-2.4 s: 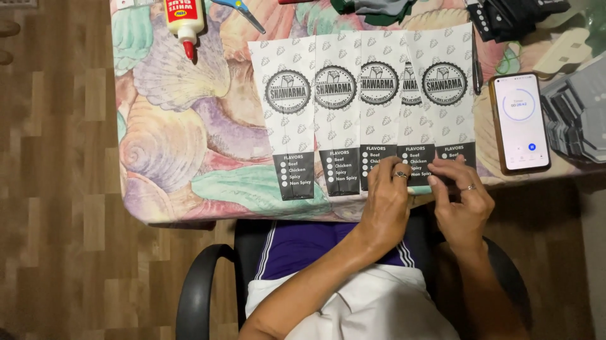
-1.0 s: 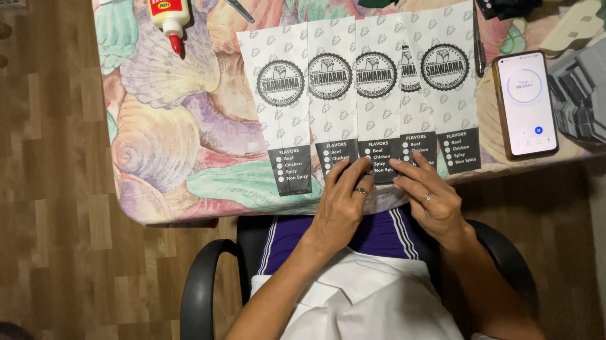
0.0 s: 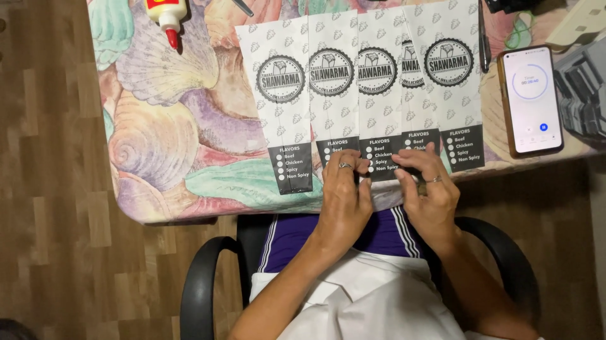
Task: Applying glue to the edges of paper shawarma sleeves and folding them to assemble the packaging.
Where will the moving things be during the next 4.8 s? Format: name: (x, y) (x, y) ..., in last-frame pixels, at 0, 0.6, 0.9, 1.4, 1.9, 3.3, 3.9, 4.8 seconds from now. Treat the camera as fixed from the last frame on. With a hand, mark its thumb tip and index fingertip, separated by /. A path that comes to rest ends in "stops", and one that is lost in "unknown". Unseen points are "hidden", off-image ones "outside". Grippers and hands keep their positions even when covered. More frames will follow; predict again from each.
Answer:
left hand: (365, 181)/(366, 177) (377, 176)/(370, 172) (365, 175)/(373, 172) (336, 188)/(335, 171) (332, 194)/(332, 190) (334, 184)/(328, 188) (352, 178)/(333, 175) (336, 180)/(330, 172)
right hand: (395, 166)/(398, 163) (390, 167)/(398, 158) (399, 164)/(398, 158) (348, 190)/(344, 173) (355, 189)/(349, 186) (347, 179)/(358, 175) (356, 174)/(358, 174) (354, 174)/(353, 167)

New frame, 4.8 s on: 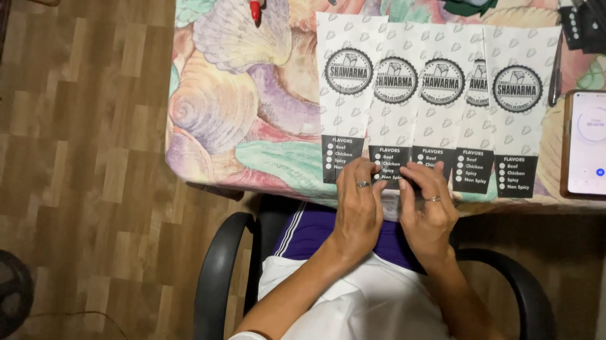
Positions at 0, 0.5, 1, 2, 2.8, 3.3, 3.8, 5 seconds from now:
left hand: (383, 179)/(378, 170) (338, 190)/(334, 166) (332, 186)/(332, 165) (331, 191)/(328, 189) (330, 180)/(324, 187) (326, 178)/(322, 171) (330, 176)/(315, 168) (325, 175)/(313, 167)
right hand: (402, 178)/(403, 171) (351, 191)/(352, 174) (341, 191)/(348, 180) (347, 189)/(348, 188) (347, 180)/(356, 188) (354, 177)/(351, 173) (346, 175)/(349, 166) (348, 175)/(349, 168)

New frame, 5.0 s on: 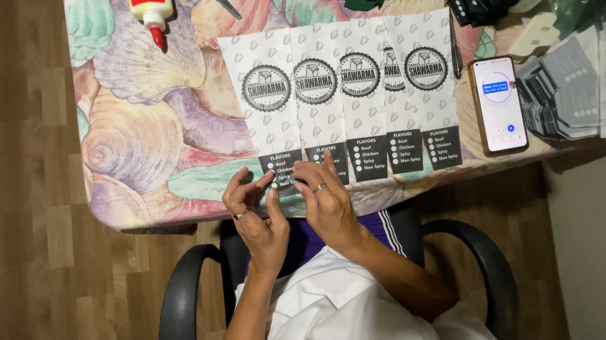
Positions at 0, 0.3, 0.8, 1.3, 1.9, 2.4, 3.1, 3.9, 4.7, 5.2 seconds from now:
shawarma paper sleeve: (271, 115) (270, 115) (270, 115) (270, 116) (270, 114) (257, 100) stops
left hand: (271, 188)/(255, 183) (259, 190)/(252, 184) (276, 188)/(252, 183) (271, 188)/(254, 183) (261, 191)/(256, 185) (269, 156)/(247, 138) outside outside outside outside
right hand: (294, 183)/(293, 175) (295, 184)/(293, 177) (296, 183)/(292, 176) (292, 185)/(291, 176) (301, 181)/(293, 173) (362, 136)/(365, 101) outside outside outside outside

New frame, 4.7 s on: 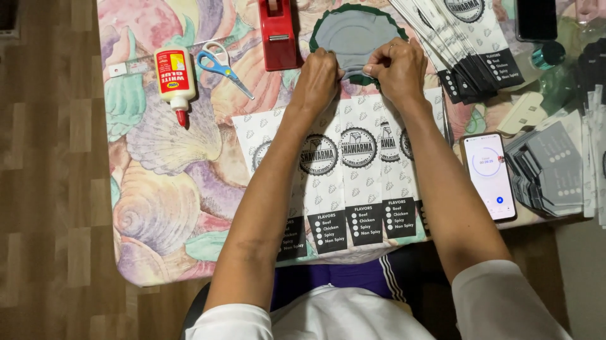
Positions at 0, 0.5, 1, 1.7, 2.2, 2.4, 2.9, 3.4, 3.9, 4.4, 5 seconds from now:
shawarma paper sleeve: (260, 165) (260, 165) (260, 165) (277, 182) (306, 176) (348, 174) (329, 178) (391, 169) (385, 176) (368, 183) (294, 194)
shawarma paper sleeve: (323, 180) (323, 180) (323, 180) (323, 180) (338, 177) hidden hidden hidden hidden hidden hidden
shawarma paper sleeve: (392, 168) (392, 168) (392, 168) (392, 168) (377, 170) hidden hidden hidden hidden hidden hidden
shawarma paper sleeve: (409, 159) (409, 159) (409, 159) (422, 162) (407, 163) (391, 168) hidden hidden hidden hidden hidden
left hand: (344, 68)/(332, 70) (372, 70)/(338, 65) (344, 70)/(342, 64) (278, 200)/(249, 189) (320, 201)/(285, 178) (339, 205)/(304, 182) (315, 205)/(298, 182) (337, 217)/(310, 187) (345, 212)/(324, 187) (356, 215)/(335, 188) (312, 209)/(294, 173)
right hand: (361, 66)/(372, 65) (363, 64)/(370, 64) (375, 62)/(374, 67) (405, 194)/(429, 171) (383, 194)/(420, 164) (370, 192)/(411, 160) (375, 196)/(402, 172) (415, 190)/(435, 166) (404, 196)/(427, 172) (369, 206)/(389, 187) (371, 211)/(365, 210)

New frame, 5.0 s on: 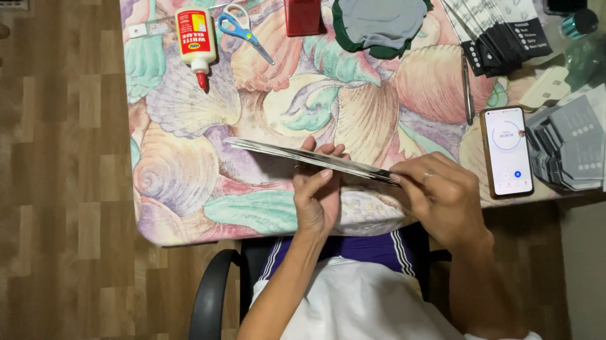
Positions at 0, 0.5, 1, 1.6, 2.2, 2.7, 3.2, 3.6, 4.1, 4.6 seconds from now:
shawarma paper sleeve: (312, 161) (311, 166) (328, 174) (332, 192) (341, 188) (366, 260) (334, 255) (301, 250) (314, 215) (324, 190)
left hand: (331, 173)/(312, 140) (331, 180)/(305, 136) (288, 184)/(249, 153) (297, 196)/(268, 166) (297, 189)/(281, 167) (354, 249)/(341, 205) (411, 266)/(395, 272) (403, 245)/(382, 258) (400, 236)/(399, 236) (265, 198)/(251, 172)
right hand: (393, 173)/(387, 172) (379, 200)/(408, 152) (386, 184)/(406, 165) (425, 189)/(422, 173) (412, 186)/(411, 184) (451, 233)/(477, 200) (407, 266)/(421, 245) (404, 250)/(404, 232) (404, 236)/(400, 220) (399, 185)/(404, 181)

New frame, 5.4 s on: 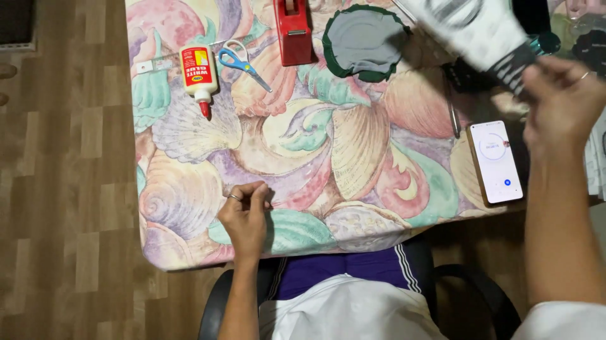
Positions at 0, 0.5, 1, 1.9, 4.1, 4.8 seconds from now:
stack of shawarma paper sleeves: hidden hidden outside outside hidden (353, 182)
left hand: (262, 185)/(264, 187) (266, 187)/(266, 200) (251, 186)/(255, 203) (390, 231)/(398, 221) (388, 203)/(399, 205) (349, 193)/(341, 173)
right hand: (524, 73)/(541, 58) (556, 63)/(562, 61) (459, 168)/(461, 178) (538, 191)/(533, 191) unknown

